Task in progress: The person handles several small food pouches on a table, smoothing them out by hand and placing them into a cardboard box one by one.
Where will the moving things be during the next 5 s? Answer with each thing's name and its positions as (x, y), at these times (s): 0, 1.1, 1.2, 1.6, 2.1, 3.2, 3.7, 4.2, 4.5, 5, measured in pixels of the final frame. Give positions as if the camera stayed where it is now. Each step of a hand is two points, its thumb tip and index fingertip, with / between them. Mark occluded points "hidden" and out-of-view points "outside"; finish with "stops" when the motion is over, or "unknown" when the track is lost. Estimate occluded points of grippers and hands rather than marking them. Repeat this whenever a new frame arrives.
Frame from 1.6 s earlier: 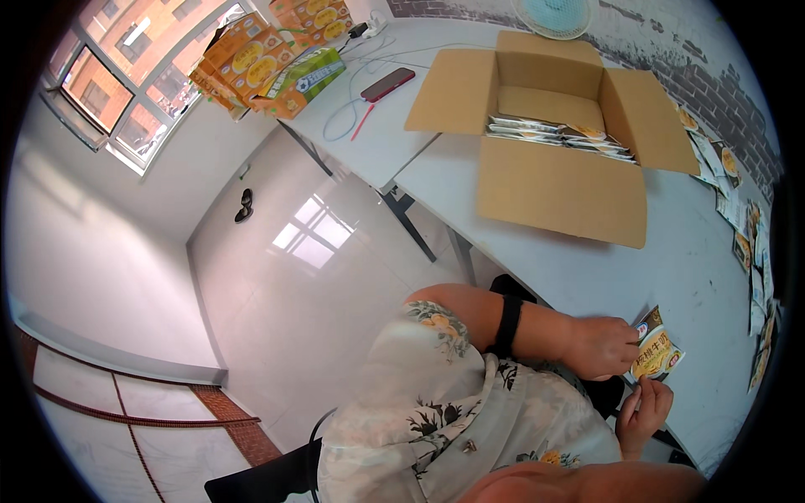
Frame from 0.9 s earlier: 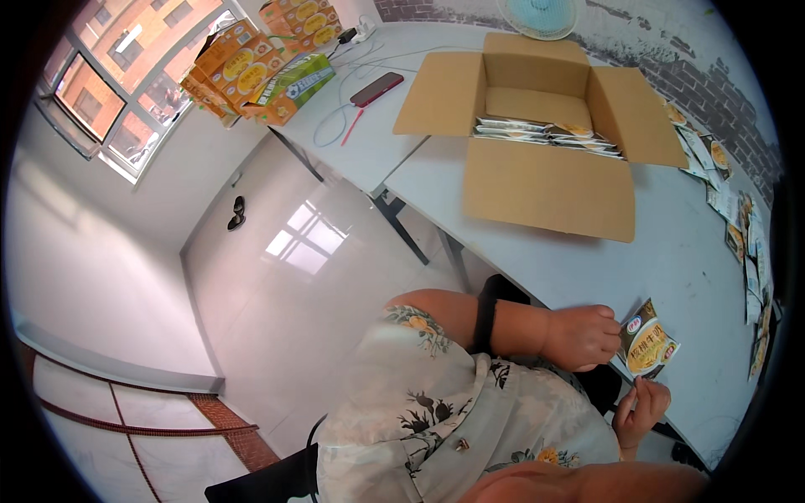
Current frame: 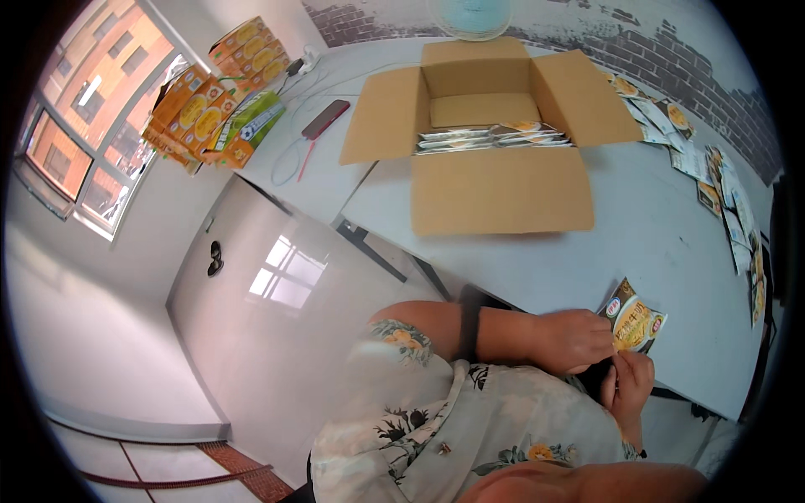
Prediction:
small walnut milk pouch: (631, 321) (626, 317) (625, 317) (622, 318) (630, 307) (631, 301) (621, 302) (623, 301) (620, 306) (617, 305)
left hand: (587, 364)/(599, 353) (602, 352)/(631, 309) (602, 350)/(632, 307) (598, 344)/(634, 300) (585, 343)/(600, 313) (624, 315)/(639, 274) (596, 329)/(621, 280) (607, 322)/(627, 279) (627, 313)/(640, 284) (617, 310)/(615, 278)
right hand: (614, 370)/(617, 354) (622, 344)/(639, 322) (619, 343)/(638, 319) (607, 344)/(641, 308) (641, 344)/(670, 317) (609, 331)/(643, 287) (596, 349)/(639, 308) (591, 346)/(636, 309) (589, 334)/(638, 304) (598, 332)/(640, 298)

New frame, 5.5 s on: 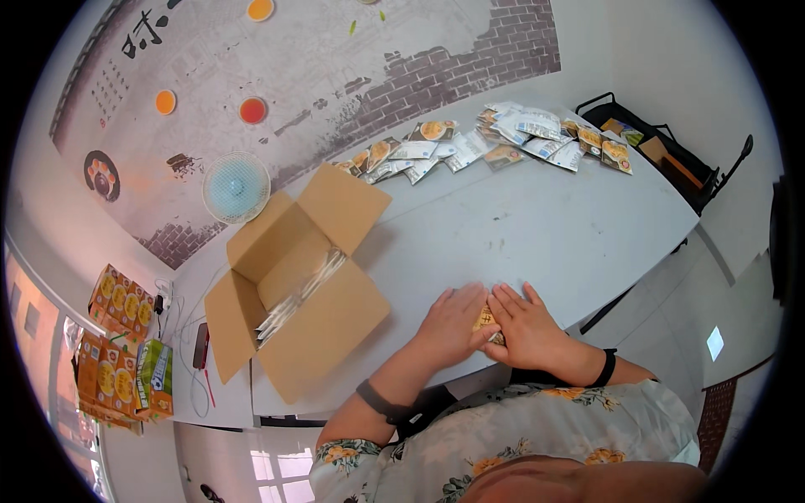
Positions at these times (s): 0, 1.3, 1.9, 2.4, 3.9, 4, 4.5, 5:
small walnut milk pouch: (485, 318) (486, 308) (488, 311) (482, 304) (487, 300) (490, 298) (484, 301) (481, 302)
left hand: (494, 329)/(482, 291) (489, 329)/(476, 288) (487, 330)/(480, 286) (500, 354)/(497, 299) (483, 316)/(477, 281) (482, 316)/(476, 280) (482, 338)/(470, 282) (471, 326)/(466, 286)
right hand: (487, 344)/(493, 296) (486, 339)/(486, 288) (485, 340)/(483, 283) (496, 366)/(506, 306) (468, 366)/(471, 314) (469, 365)/(471, 314) (487, 355)/(492, 305) (502, 318)/(498, 294)

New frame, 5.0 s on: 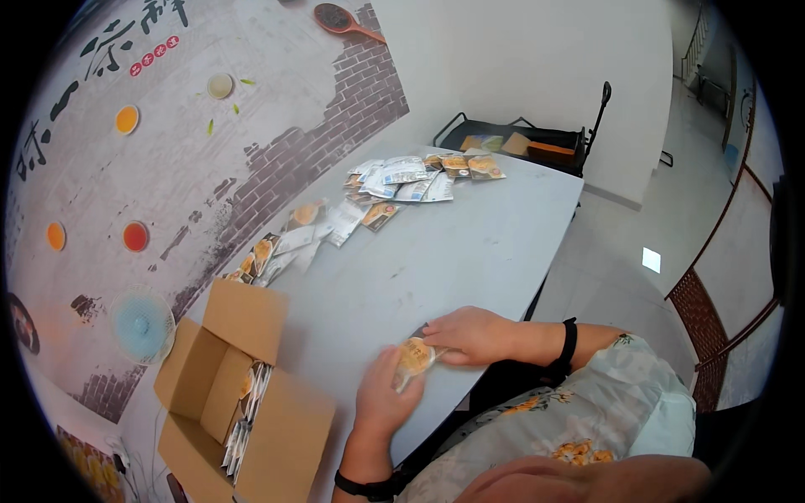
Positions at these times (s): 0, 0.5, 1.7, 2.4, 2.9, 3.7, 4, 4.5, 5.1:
small walnut milk pouch: (416, 356) (426, 369) (429, 372) (429, 373) (420, 375) stops
left hand: (419, 380)/(395, 349) (396, 369)/(385, 355) (425, 408)/(413, 376) (431, 417)/(413, 380) (418, 410)/(394, 377) (419, 414)/(409, 381) (416, 416)/(406, 384) (421, 414)/(412, 379) (419, 413)/(410, 378)
right hand: (443, 360)/(428, 341) (431, 347)/(423, 316) (439, 400)/(418, 356) (436, 402)/(420, 359) (431, 396)/(419, 352) stops

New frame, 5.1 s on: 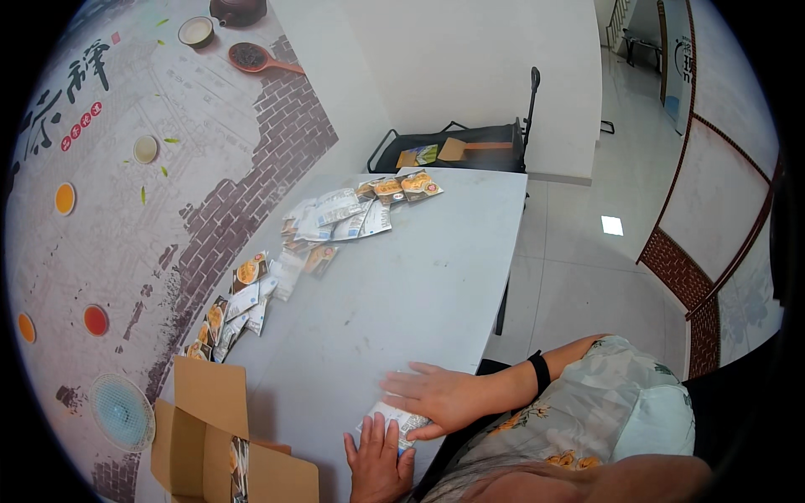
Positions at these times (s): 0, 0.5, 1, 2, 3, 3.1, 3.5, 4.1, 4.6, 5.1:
left hand: (409, 453)/(390, 421) (411, 453)/(391, 420) (419, 450)/(397, 422) (417, 442)/(392, 416) (416, 438)/(376, 410) (413, 438)/(375, 411) (406, 440)/(382, 419) (413, 442)/(382, 416) (425, 444)/(391, 412) (421, 445)/(388, 415)
right hand: (415, 433)/(386, 397) (415, 434)/(387, 397) (420, 433)/(393, 394) (432, 425)/(398, 391) (421, 428)/(390, 397) (423, 430)/(391, 400) (427, 438)/(391, 412) (433, 424)/(402, 386) (430, 439)/(394, 403) (427, 443)/(393, 404)

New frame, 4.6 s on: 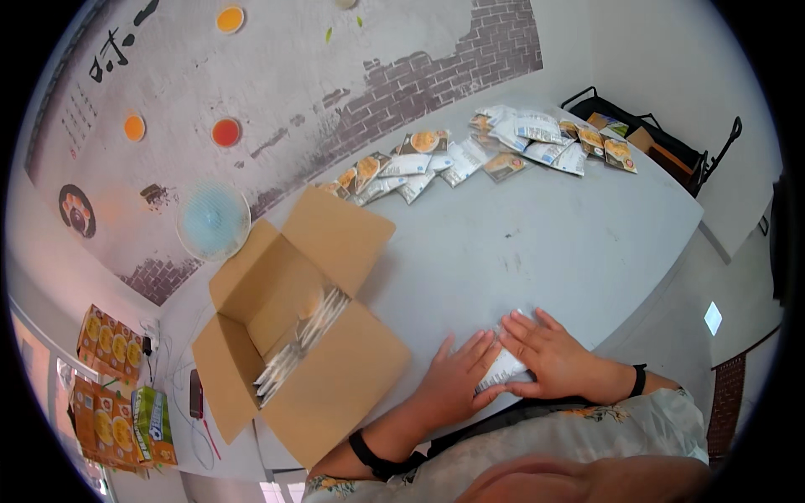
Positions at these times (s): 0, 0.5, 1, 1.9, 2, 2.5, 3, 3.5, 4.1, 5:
left hand: (499, 389)/(495, 342) (495, 388)/(490, 342) (489, 387)/(491, 349) (488, 389)/(474, 336) (488, 391)/(476, 337) (478, 390)/(481, 344) (494, 409)/(496, 354) (478, 400)/(486, 352) (486, 390)/(485, 345) (493, 393)/(482, 340)

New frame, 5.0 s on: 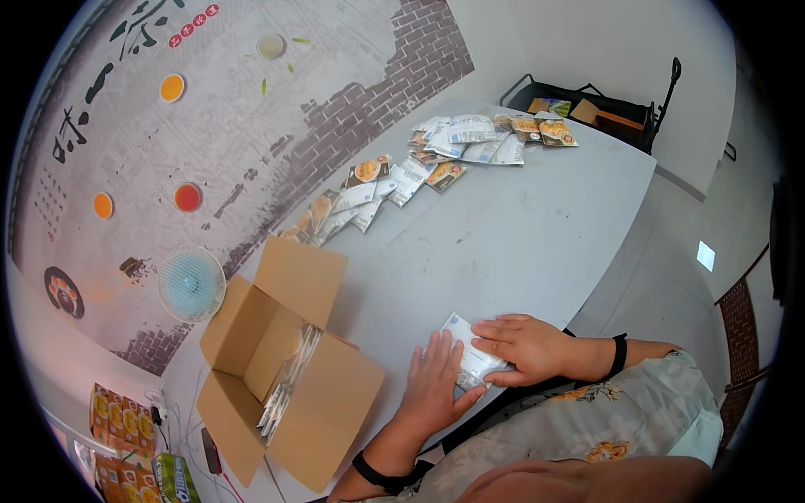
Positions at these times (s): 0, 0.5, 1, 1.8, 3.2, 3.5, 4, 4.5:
right hand: (490, 380)/(477, 341) (498, 377)/(491, 354) (488, 385)/(471, 339) (498, 381)/(486, 356) (491, 382)/(471, 344) stops

